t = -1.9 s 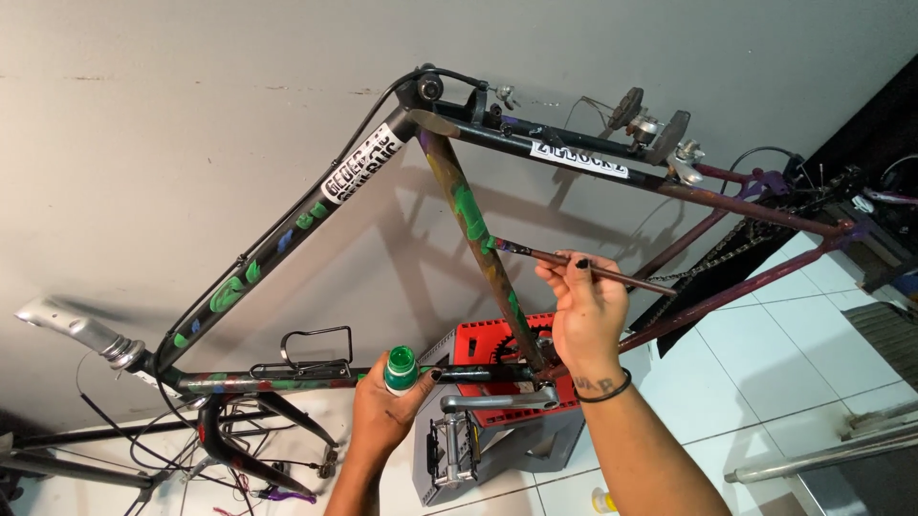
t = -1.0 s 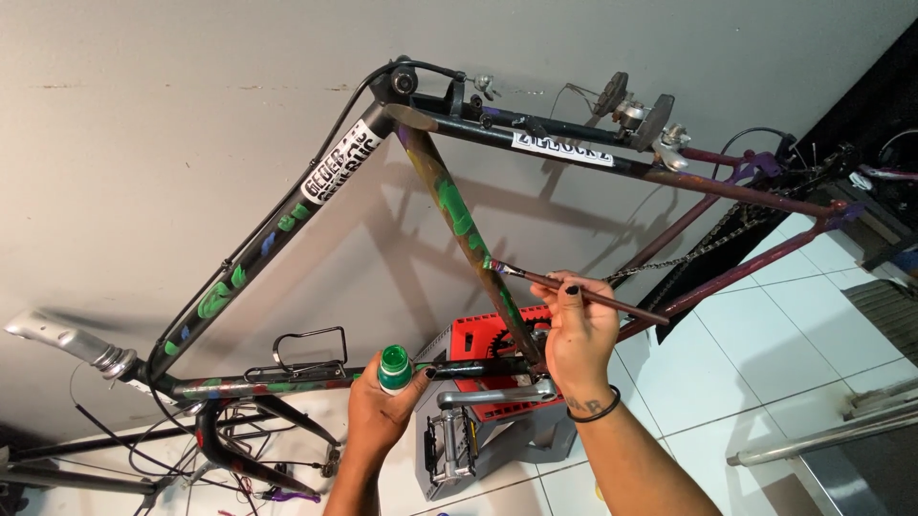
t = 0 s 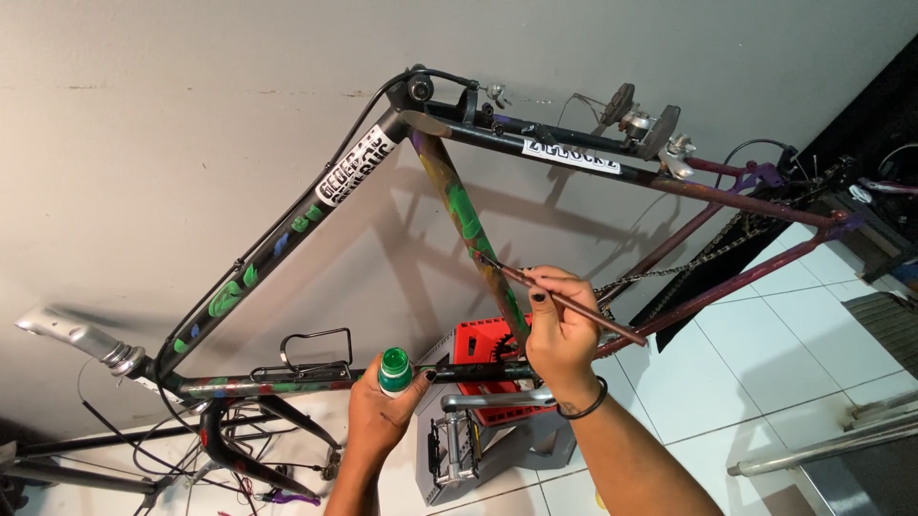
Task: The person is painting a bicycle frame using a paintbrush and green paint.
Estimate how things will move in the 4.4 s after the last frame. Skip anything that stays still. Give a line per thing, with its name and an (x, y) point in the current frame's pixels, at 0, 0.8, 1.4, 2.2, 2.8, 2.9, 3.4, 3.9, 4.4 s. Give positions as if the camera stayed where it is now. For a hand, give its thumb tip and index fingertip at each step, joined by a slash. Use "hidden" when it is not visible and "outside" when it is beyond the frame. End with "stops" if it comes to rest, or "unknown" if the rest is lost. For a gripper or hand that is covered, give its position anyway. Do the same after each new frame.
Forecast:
paintbrush with brown handle: (561, 300) (573, 276) (574, 311) (567, 326) (567, 329) (565, 331) (567, 325) (582, 317) (586, 319)
green paint bottle: (396, 371) (396, 371) (396, 371) (397, 372) (401, 371) (403, 370) (411, 365) stops
left hand: (428, 376)/(410, 378) (429, 375)/(414, 377) (429, 376)/(414, 378) (430, 376)/(414, 378) (434, 374)/(417, 379) (437, 374)/(418, 381) (443, 370)/(423, 377) (447, 369)/(427, 377) (448, 368)/(430, 374)
right hand: (538, 292)/(541, 285) (561, 269)/(559, 265) (564, 298)/(564, 302) (554, 316)/(559, 321) (551, 321)/(561, 322) (548, 323)/(553, 321) (550, 322)/(556, 314) (567, 312)/(573, 308) (573, 314)/(578, 310)

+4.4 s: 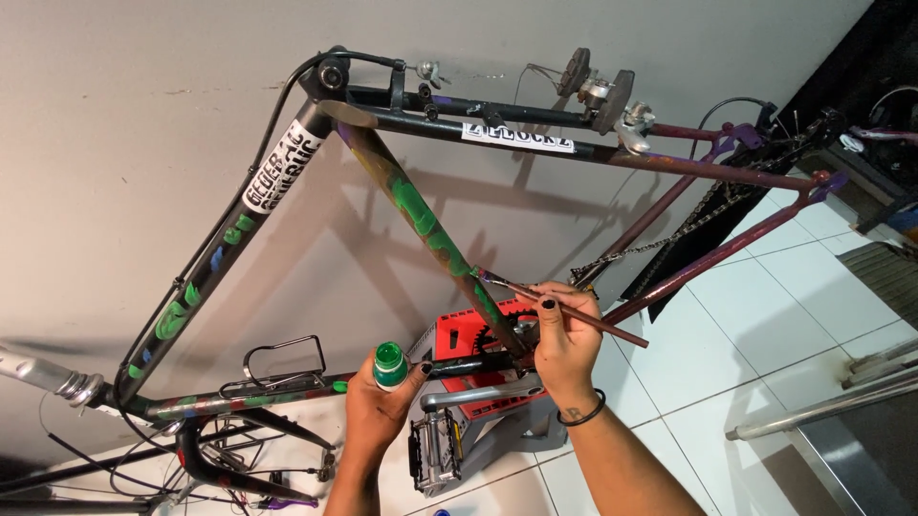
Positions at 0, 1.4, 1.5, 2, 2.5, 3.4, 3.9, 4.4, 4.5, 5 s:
paintbrush with brown handle: (559, 307) (561, 327) (552, 317) (552, 339) (552, 353) (542, 342) (592, 331) (564, 330) (562, 331) (574, 346)
green paint bottle: (389, 365) (389, 369) (388, 369) (394, 364) (415, 361) (436, 365) (441, 352) (430, 354) stops
left hand: (424, 368)/(405, 375) (424, 371)/(403, 381) (424, 371)/(405, 378) (427, 367)/(409, 369) (441, 365)/(426, 356) (467, 372)/(448, 355) (475, 366)/(453, 351) (465, 363)/(441, 357) stops
right hand: (546, 303)/(551, 298) (548, 317)/(553, 318) (543, 309)/(549, 312) (538, 329)/(545, 330) (535, 346)/(539, 347) (519, 337)/(516, 347) (585, 320)/(579, 323) (558, 323)/(556, 322) (555, 324)/(553, 323) (567, 335)/(565, 334)

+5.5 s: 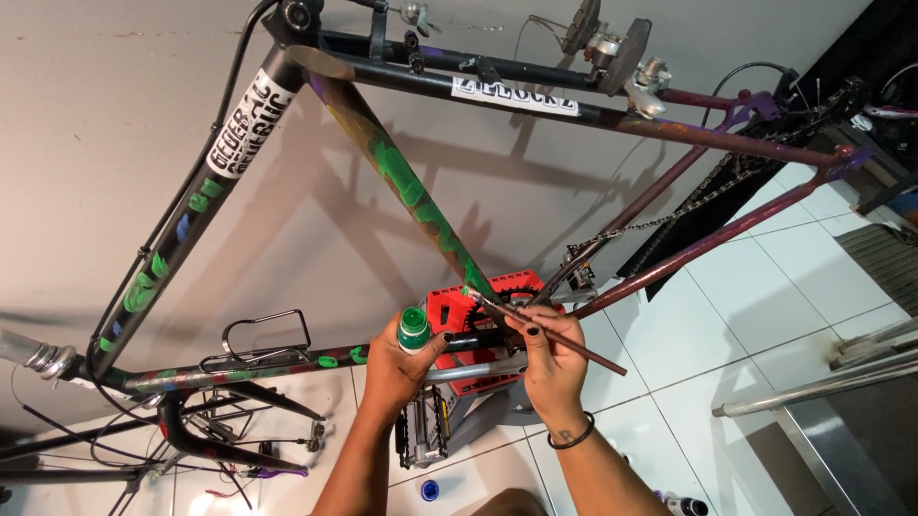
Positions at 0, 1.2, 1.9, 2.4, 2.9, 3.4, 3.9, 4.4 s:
paintbrush with brown handle: (545, 331) (569, 338) (578, 335) (559, 388) (552, 382) (573, 324) (580, 338) (574, 352)
right hand: (530, 325)/(534, 322) (541, 329)/(544, 328) (568, 328)/(566, 330) (524, 363)/(530, 366) (519, 357)/(526, 356) (564, 318)/(559, 317) (569, 324)/(564, 328) (565, 335)/(562, 341)

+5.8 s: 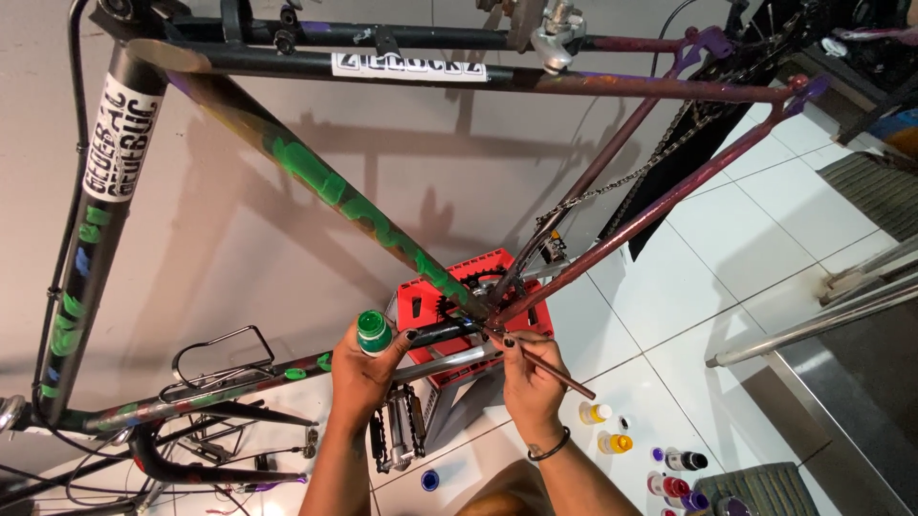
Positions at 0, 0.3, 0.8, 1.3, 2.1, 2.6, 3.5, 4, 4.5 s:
paintbrush with brown handle: (534, 360) (550, 339) (547, 339) (542, 344) (541, 349) (550, 353) (482, 329) (485, 316) (491, 287)
green paint bottle: (373, 333) (372, 334) (372, 332) (374, 332) (376, 333) (346, 350) (316, 370) (312, 369) (307, 369)
left hand: (408, 334)/(390, 341) (415, 338)/(392, 339) (407, 333)/(388, 344) (409, 335)/(390, 341) (412, 336)/(395, 333) (384, 353)/(366, 357) (355, 367)/(341, 371) stops
right hand: (510, 346)/(515, 347) (528, 319)/(531, 331) (530, 328)/(536, 333) (524, 331)/(528, 337) (526, 337)/(530, 340) (537, 340)/(540, 349) (455, 316)/(465, 313) (453, 300)/(458, 300) (463, 273)/(469, 277)

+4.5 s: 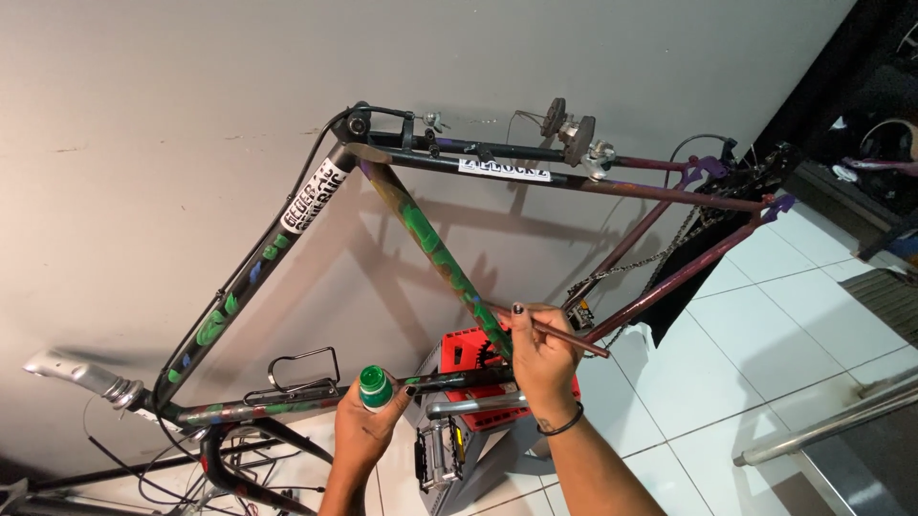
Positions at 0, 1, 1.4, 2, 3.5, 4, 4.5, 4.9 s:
paintbrush with brown handle: (539, 327) (506, 343) (534, 285) (497, 327) (519, 290) (480, 322) (543, 348) (664, 442)
green paint bottle: (374, 387) (369, 387) (365, 386) (363, 384) hidden hidden outside outside
right hand: (518, 313)/(522, 318) (481, 322)/(493, 327) (510, 275)/(518, 282) (462, 296)/(477, 296) (488, 271)/(493, 268) (451, 295)/(458, 286) (520, 349)/(515, 345) (678, 423)/(659, 434)

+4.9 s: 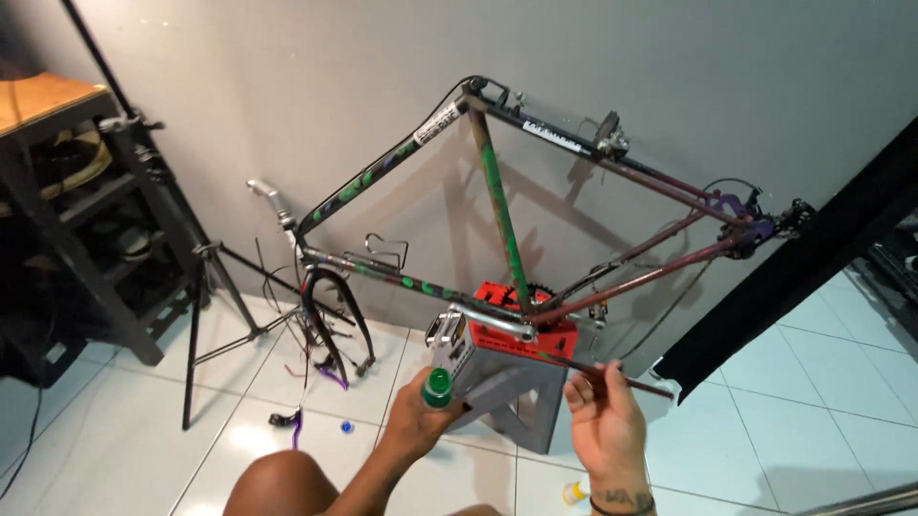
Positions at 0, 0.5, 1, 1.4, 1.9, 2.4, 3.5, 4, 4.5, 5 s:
paintbrush with brown handle: (600, 376) outside outside outside outside outside outside outside outside outside
green paint bottle: (438, 388) (500, 495) outside outside (479, 493) (472, 494) (469, 489) (469, 488) (465, 500) (489, 509)
left hand: (467, 405)/(455, 381) outside/(512, 497) outside outside (495, 515)/(490, 488) (491, 513)/(479, 481) (487, 505)/(479, 479) (486, 506)/(481, 477) outside/(479, 493) outside/(502, 503)
right hand: (615, 365)/(598, 370) outside outside outside outside outside outside outside outside outside

